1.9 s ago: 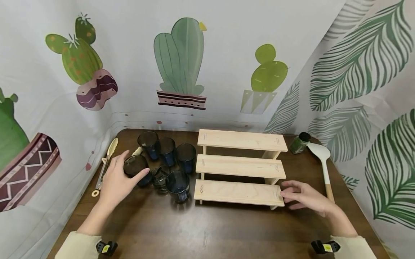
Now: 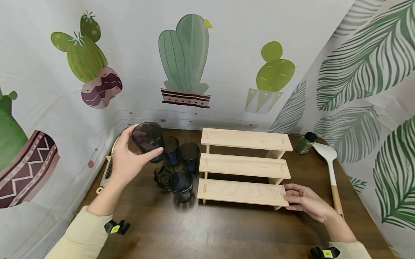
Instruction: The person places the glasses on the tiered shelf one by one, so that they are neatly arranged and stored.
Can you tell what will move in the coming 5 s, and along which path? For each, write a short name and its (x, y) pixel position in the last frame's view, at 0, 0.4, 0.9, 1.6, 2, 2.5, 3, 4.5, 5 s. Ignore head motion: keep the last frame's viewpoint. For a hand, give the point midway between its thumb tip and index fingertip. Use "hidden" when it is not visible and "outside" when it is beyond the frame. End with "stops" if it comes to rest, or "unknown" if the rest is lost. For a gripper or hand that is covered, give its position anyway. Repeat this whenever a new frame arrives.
tall blue-gray tumbler: (150, 142) (184, 127) (240, 122) (277, 125) stops
left hand: (151, 137) (187, 121) (244, 117) (283, 119) (284, 118) (279, 117) (238, 113) (165, 176) (165, 177)

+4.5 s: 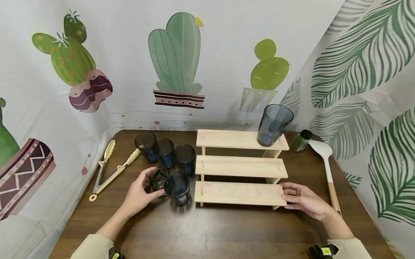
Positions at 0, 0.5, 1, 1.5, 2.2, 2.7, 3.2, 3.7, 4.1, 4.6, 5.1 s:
short faceted greenish glass: (158, 181) (157, 181) (154, 181) (147, 173) (166, 137) (205, 124) (227, 129) stops
left hand: (160, 180) (160, 181) (156, 180) (146, 170) (165, 135) (205, 122) (228, 127) (226, 125) (221, 121) (203, 133) (182, 165)

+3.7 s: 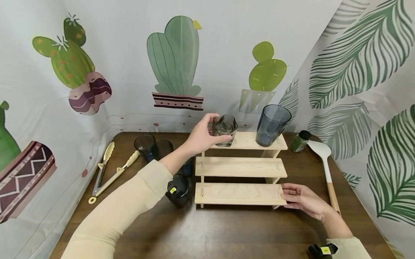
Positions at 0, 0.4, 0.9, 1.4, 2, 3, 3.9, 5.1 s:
smoky blue drinking glass: (179, 193) (179, 193) (179, 193) (179, 193) (176, 191) (177, 185) (221, 164) (273, 156)
left hand: (225, 126) (220, 123) (202, 134) (181, 166) (180, 191) (182, 188) (223, 168) (274, 159)

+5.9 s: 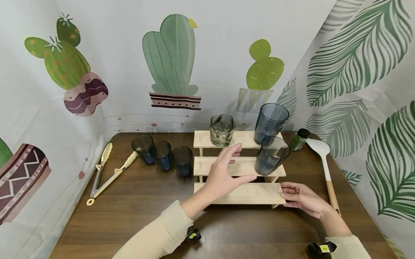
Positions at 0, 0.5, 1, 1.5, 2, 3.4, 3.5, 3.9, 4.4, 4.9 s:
smoky blue drinking glass: (183, 160) (183, 160) (183, 160) (182, 161) (183, 161) (171, 162) (174, 160) (197, 155) (222, 155) (223, 155)
left hand: (249, 161) (193, 154) (179, 166) (182, 165) (184, 163) (173, 166) (176, 164) (199, 158) (223, 157) (223, 156)

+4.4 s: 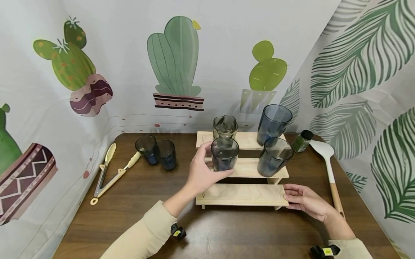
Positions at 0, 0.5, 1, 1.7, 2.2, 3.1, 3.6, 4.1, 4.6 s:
smoky blue drinking glass: (167, 155) (167, 155) (167, 155) (167, 155) (165, 154) (168, 156) (169, 164) (176, 180) (213, 192)
left hand: (225, 157) (226, 156) (188, 149) (163, 153) (167, 155) (171, 156) (170, 165) (179, 181) (216, 194)

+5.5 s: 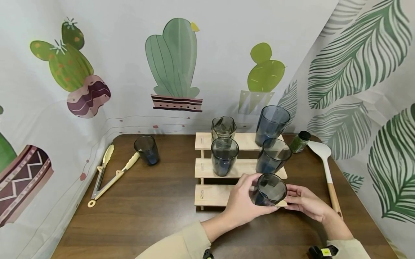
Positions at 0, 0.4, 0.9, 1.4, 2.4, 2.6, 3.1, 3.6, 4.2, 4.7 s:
smoky blue drinking glass: (147, 150) (147, 150) (147, 150) (147, 150) (147, 149) (146, 149) (147, 150) (152, 153) (165, 166) (193, 180)
left hand: (272, 192) (275, 192) (253, 198) (202, 178) (144, 143) (145, 145) (146, 146) (151, 148) (167, 164) (195, 181)

